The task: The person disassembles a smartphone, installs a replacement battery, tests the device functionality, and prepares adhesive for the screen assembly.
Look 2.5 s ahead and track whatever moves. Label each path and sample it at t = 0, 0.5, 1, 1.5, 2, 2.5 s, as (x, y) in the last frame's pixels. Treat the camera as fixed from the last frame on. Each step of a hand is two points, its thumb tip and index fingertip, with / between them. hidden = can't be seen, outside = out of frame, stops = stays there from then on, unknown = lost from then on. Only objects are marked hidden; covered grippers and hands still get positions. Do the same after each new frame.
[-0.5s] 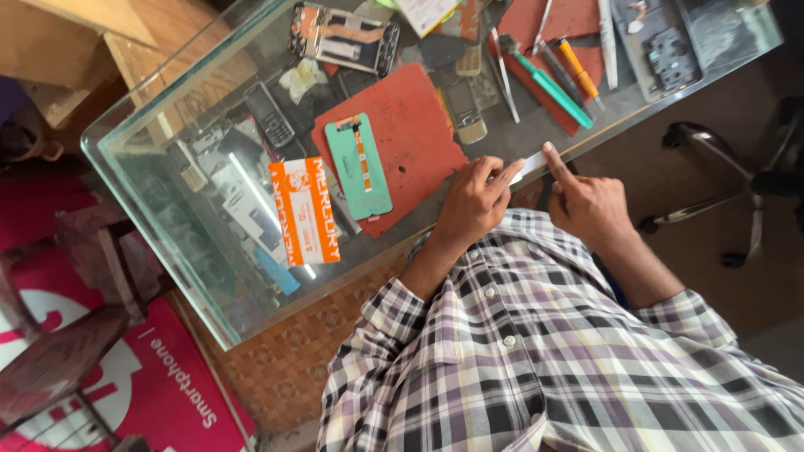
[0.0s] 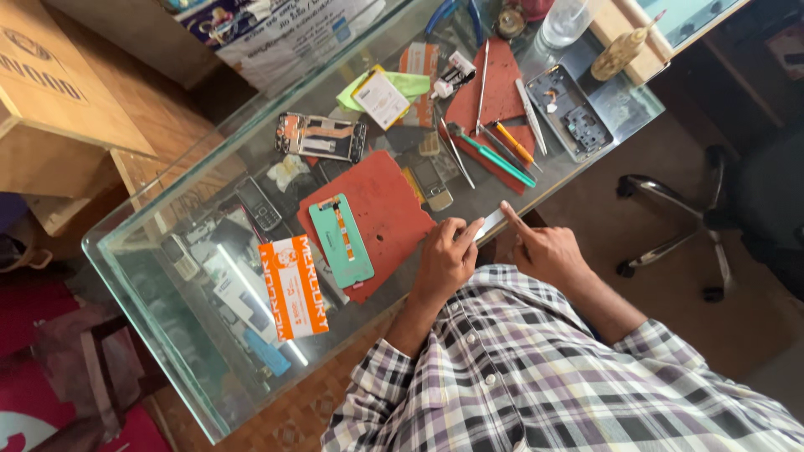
right hand: (520, 245)/(505, 200) (509, 246)/(508, 204) (497, 258)/(491, 218) (504, 250)/(486, 223) (506, 248)/(495, 213) (498, 255)/(480, 225)

